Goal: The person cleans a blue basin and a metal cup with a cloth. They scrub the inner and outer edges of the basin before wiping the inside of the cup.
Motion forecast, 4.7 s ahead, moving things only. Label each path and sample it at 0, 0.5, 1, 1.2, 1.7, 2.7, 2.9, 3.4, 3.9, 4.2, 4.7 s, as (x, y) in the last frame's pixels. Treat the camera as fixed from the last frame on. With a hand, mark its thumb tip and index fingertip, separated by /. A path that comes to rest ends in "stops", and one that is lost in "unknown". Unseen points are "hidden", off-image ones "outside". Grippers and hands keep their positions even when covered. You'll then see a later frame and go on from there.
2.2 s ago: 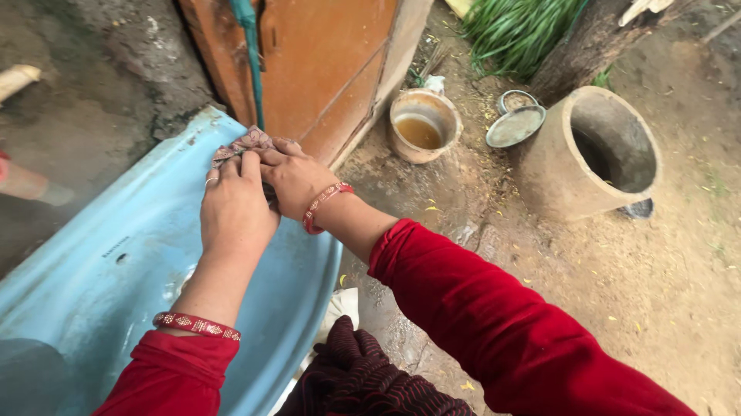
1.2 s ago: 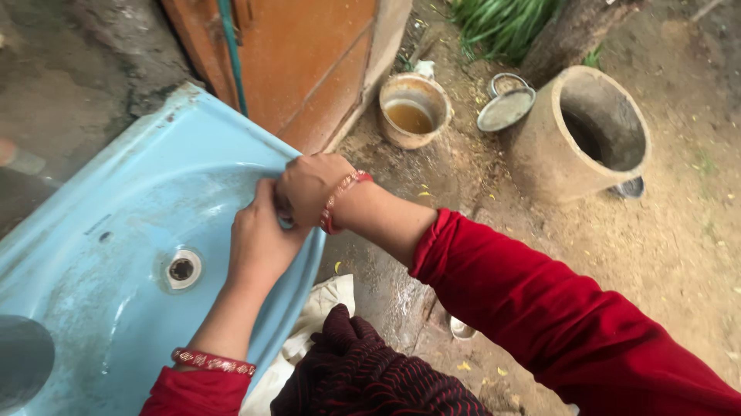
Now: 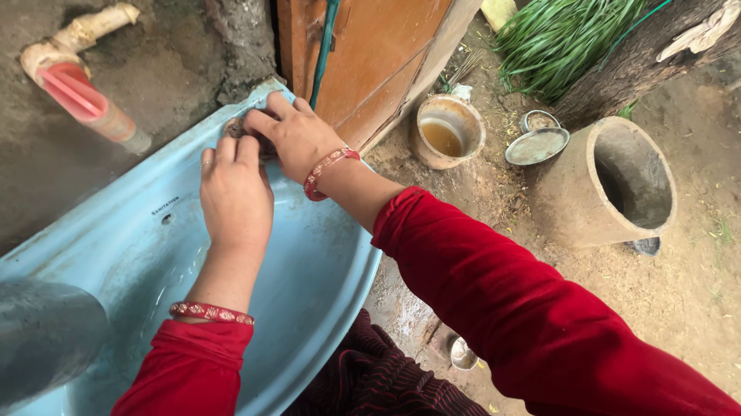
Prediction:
patterned pinkish cloth: (245, 136) (262, 204) (205, 170) (244, 159) (307, 156) (343, 228) (316, 249) (219, 195) (279, 238) (291, 253) (285, 295)
left hand: (256, 165)/(256, 148) (266, 216)/(250, 204) (235, 189)/(191, 169) (258, 180)/(228, 150) (314, 184)/(310, 159) (345, 239)/(333, 225) (317, 254)/(307, 243) (262, 240)/(210, 212) (293, 248)/(267, 230) (300, 263)/(287, 248) (254, 286)/(257, 277)
right hand: (283, 149)/(251, 130) (277, 200)/(253, 183) (208, 165)/(183, 161) (241, 147)/(225, 142) (320, 148)/(298, 137) (363, 225)/(343, 216) (335, 252)/(317, 236) (242, 221)/(221, 215) (286, 231)/(266, 214) (307, 275)/(287, 230) (276, 289)/(286, 278)

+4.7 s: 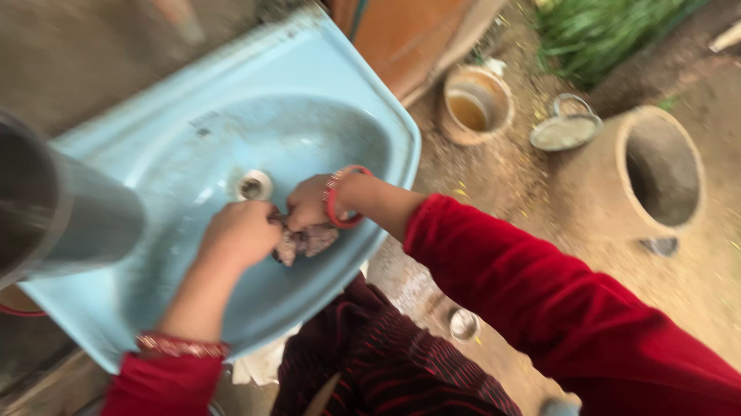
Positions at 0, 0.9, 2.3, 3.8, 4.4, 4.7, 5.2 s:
patterned pinkish cloth: (301, 239) (248, 179) (287, 236) (264, 254) (233, 143) (256, 168) (202, 219)
left hand: (273, 224)/(275, 218) (256, 204)/(221, 161) (250, 225)/(244, 202) (267, 277)/(245, 274) (265, 167)/(267, 147) (249, 206)/(241, 166) (228, 260)/(226, 247)
right hand: (294, 231)/(303, 224) (252, 172)/(235, 160) (259, 225)/(256, 220) (283, 272)/(253, 253) (243, 198)/(244, 157) (238, 205)/(239, 166) (237, 250)/(205, 219)

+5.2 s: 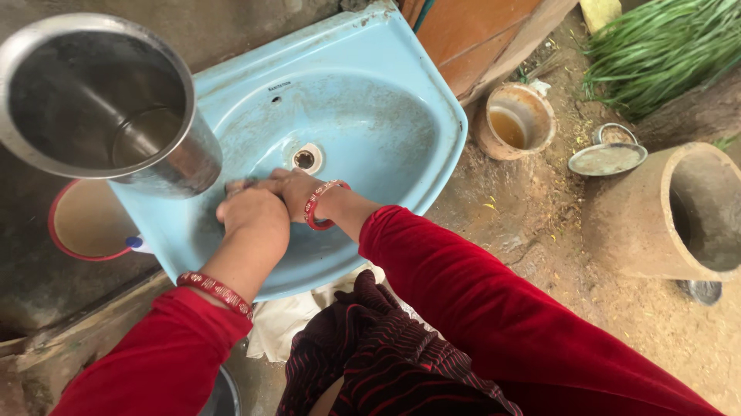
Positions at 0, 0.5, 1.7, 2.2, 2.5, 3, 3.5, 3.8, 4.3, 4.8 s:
patterned pinkish cloth: (249, 187) (291, 211) (323, 176) (311, 149) (333, 154) (352, 197) (337, 227) (323, 240) (287, 257) (260, 253)
left hand: (266, 229)/(265, 217) (313, 227)/(286, 229) (338, 212)/(318, 177) (337, 187)/(306, 143) (360, 198)/(331, 151) (355, 205)/(355, 185) (318, 234)/(336, 212) (305, 246)/(321, 226) (272, 253)/(282, 239) (238, 239)/(236, 225)
right hand: (275, 222)/(250, 188) (305, 222)/(287, 217) (337, 179)/(306, 159) (319, 146)/(313, 138) (346, 161)/(326, 135) (378, 199)/(375, 175) (366, 235)/(371, 223) (345, 262)/(366, 235) (317, 290)/(320, 273) (237, 278)/(246, 254)

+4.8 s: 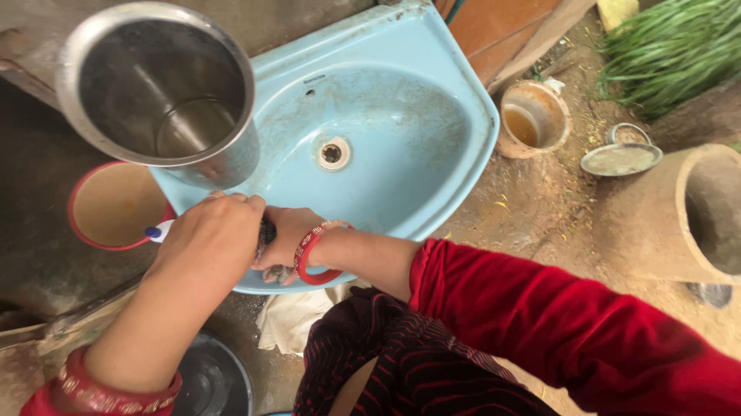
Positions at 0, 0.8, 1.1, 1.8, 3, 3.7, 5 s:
patterned pinkish cloth: (271, 248) (131, 230) (25, 168) (130, 53) (303, 128) hidden hidden
large metal cup: (166, 98) (166, 98) (166, 98) (166, 98) (332, 132) (387, 164) (381, 156)
left hand: (249, 233)/(247, 220) (91, 219)/(79, 162) outside (52, 73)/(62, 54) (283, 119)/(266, 138) (350, 142)/(339, 141) (345, 135)/(334, 137)
right hand: (248, 272)/(256, 249) (137, 265)/(148, 220) (58, 222)/(71, 160) (150, 63)/outside (301, 173)/(302, 170) (342, 180)/(340, 161) (348, 175)/(346, 169)

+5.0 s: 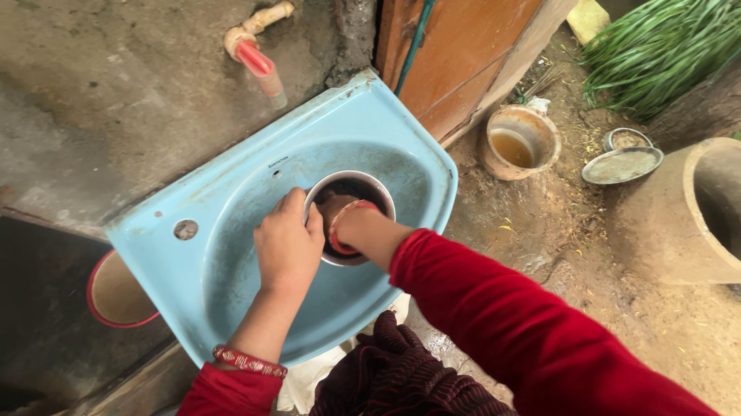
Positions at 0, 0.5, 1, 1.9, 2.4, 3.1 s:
patterned pinkish cloth: hidden hidden hidden (311, 180) (308, 165) (292, 182)
large metal cup: (348, 217) (345, 218) (353, 221) (311, 203) (322, 212) hidden
left hand: (313, 205)/(303, 209) (309, 206)/(298, 210) (318, 209)/(307, 208) (281, 155)/(269, 146) (263, 128)/(320, 144) (304, 157)/(322, 152)
right hand: (331, 230)/(329, 224) (330, 223)/(337, 219) (335, 233)/(330, 222) (317, 186)/(299, 167) (319, 154)/(305, 132) (307, 179)/(285, 140)

